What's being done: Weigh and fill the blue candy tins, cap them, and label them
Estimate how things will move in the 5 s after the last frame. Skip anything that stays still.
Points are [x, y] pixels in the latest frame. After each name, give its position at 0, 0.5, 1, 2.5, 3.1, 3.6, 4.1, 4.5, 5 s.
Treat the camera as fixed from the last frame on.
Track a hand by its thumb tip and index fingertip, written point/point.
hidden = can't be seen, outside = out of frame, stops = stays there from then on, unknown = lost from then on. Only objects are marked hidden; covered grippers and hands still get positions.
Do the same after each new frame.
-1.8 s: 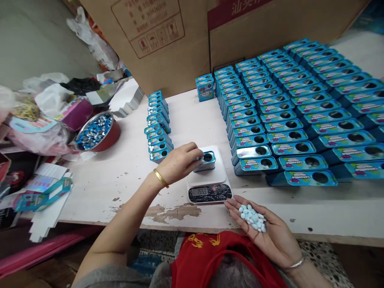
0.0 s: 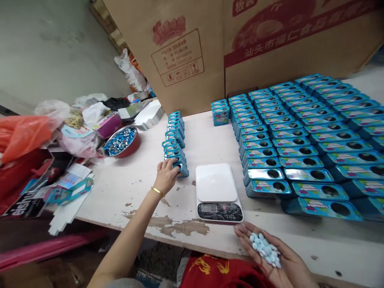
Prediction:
blue candy tin: [179, 166] [215, 176] [214, 176] [210, 182] [205, 180] [206, 179] [210, 174] stops
handful of pale blue candies: [265, 249] [274, 263] [273, 264] [230, 199] [230, 196] [232, 196] [251, 212] [253, 231] [263, 245]
left hand: [181, 174]/[179, 172] [220, 179]/[216, 176] [266, 266]/[265, 252] [210, 189]/[220, 188] [202, 191]/[213, 186] [203, 191]/[214, 187] [211, 182]/[206, 170] [218, 208]/[218, 192] [253, 245]/[252, 245]
right hand: [255, 239]/[246, 225] [265, 244]/[253, 232] [259, 240]/[254, 234] [227, 183]/[226, 178] [227, 183]/[226, 178] [230, 184]/[229, 179] [251, 201]/[245, 194] [252, 218]/[245, 208] [256, 230]/[250, 219]

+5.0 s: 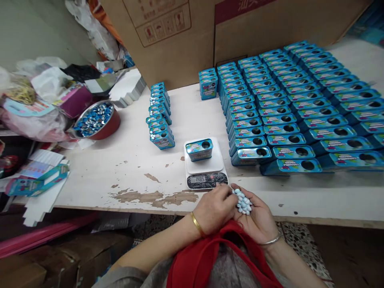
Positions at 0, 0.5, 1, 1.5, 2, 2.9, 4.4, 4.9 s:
blue candy tin: [199, 150] [199, 150] [199, 150] [199, 150] [199, 150] [199, 150] [200, 147] [206, 92]
handful of pale blue candies: [243, 202] [236, 188] [230, 160] [239, 178] [252, 206] [237, 189] [242, 199] [242, 198]
left hand: [235, 203]/[234, 204] [228, 187]/[228, 186] [210, 146]/[213, 145] [227, 170]/[230, 162] [246, 204]/[241, 204] [222, 166]/[226, 160] [207, 151]/[203, 134] [207, 95]/[208, 86]
right hand: [237, 192]/[233, 183] [232, 175]/[229, 167] [233, 150]/[229, 142] [240, 166]/[232, 157] [247, 196]/[240, 185] [239, 180]/[232, 171] [238, 190]/[231, 182] unknown

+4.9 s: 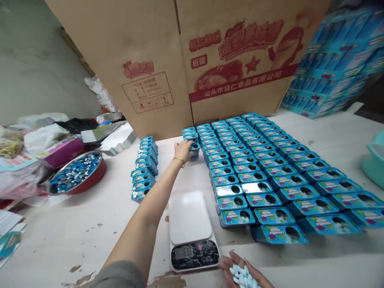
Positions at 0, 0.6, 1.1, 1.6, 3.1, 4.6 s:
blue candy tin: [142, 194] [151, 195] [168, 212] [190, 219] stops
handful of pale blue candies: outside outside outside outside [232, 287] outside
left hand: [193, 152]/[194, 145] [161, 191]/[155, 183] [170, 213]/[167, 210] [186, 217]/[183, 202] [196, 212]/[196, 211] [173, 212]/[175, 208]

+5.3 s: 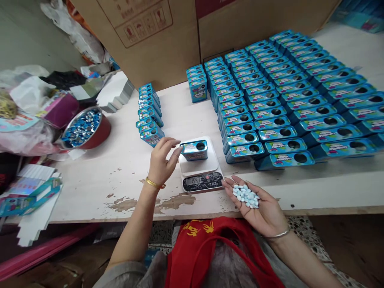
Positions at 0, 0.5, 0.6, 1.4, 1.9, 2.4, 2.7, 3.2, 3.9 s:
blue candy tin: [194, 150] [194, 150] [194, 150] [196, 92] [199, 96] stops
blue candy tin: [152, 136] [152, 136] [152, 136] [152, 136] [151, 135] [190, 145] [200, 151] [195, 153] [195, 153]
handful of pale blue candies: [246, 196] [229, 194] [227, 193] [233, 193] [236, 193] [244, 207] [248, 211] [250, 215] [237, 199]
left hand: [183, 150]/[184, 145] [226, 181]/[223, 181] [216, 166]/[215, 166] [197, 94]/[195, 86] [160, 135]/[154, 129] [191, 147]/[188, 146] [207, 157]/[203, 150] [243, 212]/[240, 207] [230, 197]/[232, 195]
right hand: [243, 185]/[233, 176] [225, 178]/[222, 175] [226, 178]/[217, 175] unknown

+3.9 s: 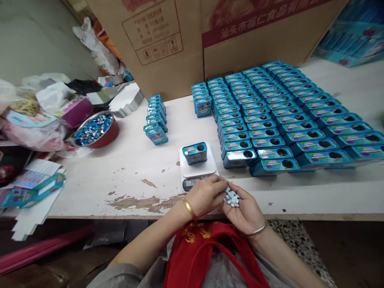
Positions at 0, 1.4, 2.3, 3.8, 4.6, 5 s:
handful of pale blue candies: [232, 198] [241, 206] [228, 187] [236, 204] [232, 192] [233, 192]
left hand: [226, 194]/[228, 193] [233, 199]/[235, 196] [201, 144]/[202, 144] [230, 197]/[233, 198] [198, 160]/[197, 148] [202, 155]/[197, 141]
right hand: [227, 185]/[223, 177] [235, 194]/[231, 187] [227, 177]/[220, 169] [231, 191]/[225, 181] [231, 182]/[223, 174] [231, 181]/[224, 173]

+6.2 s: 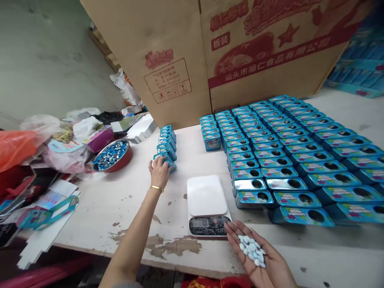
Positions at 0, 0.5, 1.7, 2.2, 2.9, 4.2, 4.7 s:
blue candy tin: [167, 164] [208, 190] stops
handful of pale blue candies: [252, 250] [260, 269] [253, 259] [249, 247] [277, 253] [268, 248] [271, 254]
left hand: [170, 167]/[169, 167] [213, 193]/[211, 186] [240, 255]/[246, 253] [210, 185]/[211, 183] [184, 183]/[185, 182] [206, 148]/[202, 138] [169, 164]/[169, 163]
right hand: [248, 233]/[239, 222] [253, 246]/[242, 234] [246, 239]/[238, 228] [245, 231]/[236, 221] [274, 239]/[264, 225] [266, 235]/[257, 221] [267, 241]/[256, 226]

